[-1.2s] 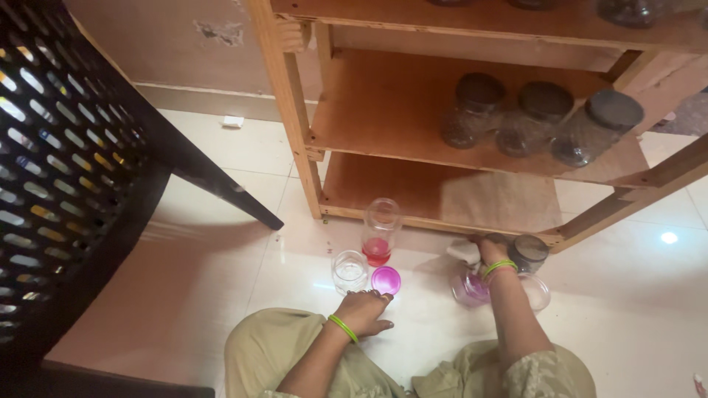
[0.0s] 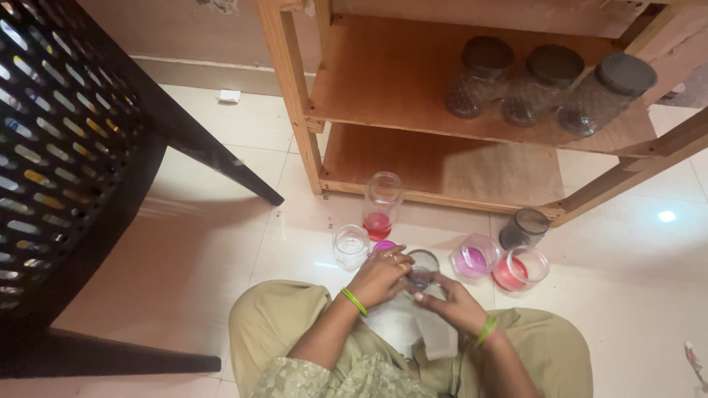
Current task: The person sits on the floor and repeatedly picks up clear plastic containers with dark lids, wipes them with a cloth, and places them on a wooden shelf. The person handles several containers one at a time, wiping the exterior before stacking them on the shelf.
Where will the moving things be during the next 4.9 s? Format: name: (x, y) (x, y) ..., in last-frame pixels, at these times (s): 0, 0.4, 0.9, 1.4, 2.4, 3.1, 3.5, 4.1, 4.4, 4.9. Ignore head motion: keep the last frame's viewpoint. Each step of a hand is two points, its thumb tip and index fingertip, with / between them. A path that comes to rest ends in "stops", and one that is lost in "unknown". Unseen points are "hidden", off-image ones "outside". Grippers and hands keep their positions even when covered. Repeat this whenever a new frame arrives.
smoky grey textured plastic jar: (420, 270) (404, 266) (404, 271) (417, 295) (423, 282) (421, 282) (424, 294) (424, 276) (428, 270) (423, 268)
beige wiping cloth: (436, 331) (439, 301) (419, 278) (440, 290) (434, 283) (430, 286) (449, 289) stops
left hand: (405, 286)/(410, 271) (393, 265)/(391, 254) (399, 271)/(399, 267) (399, 277)/(401, 271) (404, 273)/(409, 263) (410, 279)/(409, 270) (403, 275)/(407, 264) (422, 289)/(417, 259) (424, 287)/(416, 249) (428, 297)/(412, 248)
right hand: (421, 295)/(420, 277) (452, 297)/(444, 290) (406, 308)/(417, 266) (420, 314)/(423, 271) (406, 303)/(442, 259) (405, 302)/(446, 260) (431, 307)/(429, 276) (421, 298)/(442, 264) (429, 293)/(445, 264) (441, 290)/(436, 275)

